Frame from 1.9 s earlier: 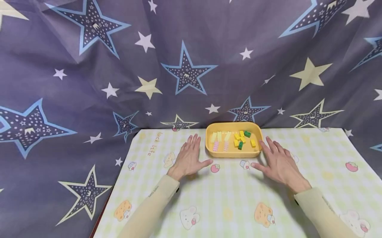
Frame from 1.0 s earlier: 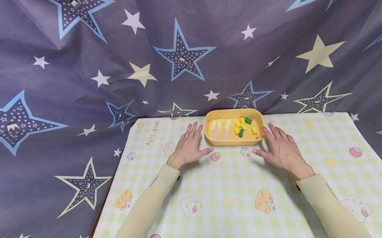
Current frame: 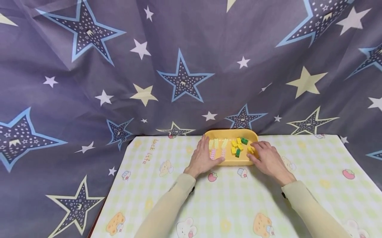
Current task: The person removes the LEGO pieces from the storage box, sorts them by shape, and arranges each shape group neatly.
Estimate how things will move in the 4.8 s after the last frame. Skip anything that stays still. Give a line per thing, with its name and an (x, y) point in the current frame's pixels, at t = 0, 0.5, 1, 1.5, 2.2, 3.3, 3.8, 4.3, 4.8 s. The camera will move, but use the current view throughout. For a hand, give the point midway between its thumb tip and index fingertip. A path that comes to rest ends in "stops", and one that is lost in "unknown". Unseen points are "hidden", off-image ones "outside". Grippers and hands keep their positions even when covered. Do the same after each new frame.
long peach LEGO brick: (223, 153) (223, 153) (223, 153) (223, 153) (223, 155) (226, 151) (230, 159) (220, 177) (214, 176)
right hand: (244, 149) (239, 145) (223, 144) (216, 145) (221, 152) (224, 153) (229, 161) (221, 180) (214, 183)

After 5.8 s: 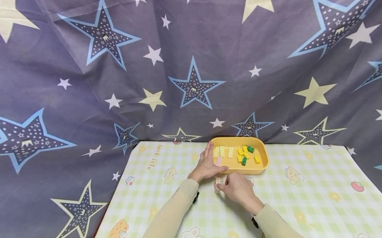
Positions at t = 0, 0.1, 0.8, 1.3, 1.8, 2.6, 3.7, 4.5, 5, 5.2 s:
long pale green LEGO brick: (230, 152) (230, 152) (230, 152) (230, 152) (230, 152) (231, 150) (234, 165) (230, 181) stops
right hand: (217, 188) (220, 183) (230, 161) (227, 157) (226, 156) (228, 156) (230, 171) (226, 187) stops

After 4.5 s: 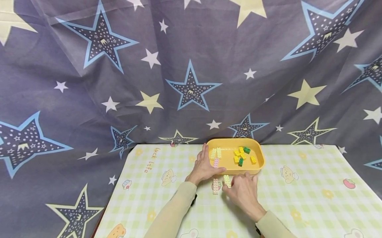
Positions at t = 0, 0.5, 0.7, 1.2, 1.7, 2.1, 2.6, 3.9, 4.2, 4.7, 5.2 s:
long pale yellow LEGO brick: (219, 153) (219, 153) (219, 153) (219, 153) (219, 153) (219, 153) (219, 153) (220, 151) (221, 150) (225, 149) (230, 153)
right hand: (223, 187) (222, 189) (222, 189) (223, 190) (224, 184) (225, 166) (220, 157) (217, 158) (219, 157) (222, 154) (228, 158)

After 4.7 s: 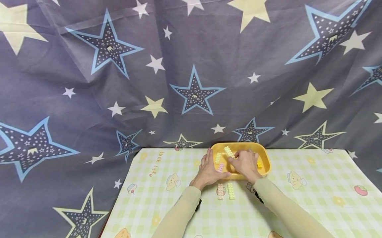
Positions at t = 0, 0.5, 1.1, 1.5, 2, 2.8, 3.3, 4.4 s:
long pale yellow LEGO brick: (229, 153) (235, 157) (242, 174) (243, 183) (243, 189) stops
right hand: (227, 158) (233, 162) (240, 181) (240, 191) (241, 197) (238, 198) (243, 173) (219, 163)

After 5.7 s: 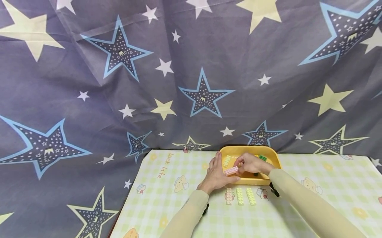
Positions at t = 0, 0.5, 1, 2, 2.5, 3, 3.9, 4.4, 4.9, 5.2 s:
long pink LEGO brick: (232, 171) (235, 169) (243, 168) (262, 188) (264, 192) (264, 194) stops
right hand: (230, 171) (234, 170) (242, 170) (262, 191) (263, 195) (262, 200) (262, 182) (245, 163) (230, 156) (223, 155)

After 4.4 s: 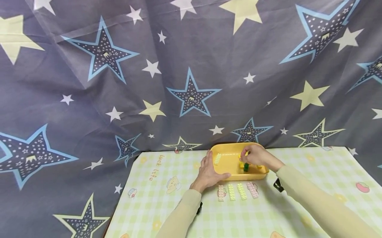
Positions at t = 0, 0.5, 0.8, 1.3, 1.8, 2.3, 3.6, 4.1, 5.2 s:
long pale yellow LEGO brick: (218, 159) (218, 159) (218, 159) (218, 160) (220, 161) (220, 160) (230, 161) (237, 164) (265, 176)
right hand: (235, 160) (221, 154) (214, 154) (215, 159) (219, 161) (219, 161) (228, 163) (234, 166) (261, 178)

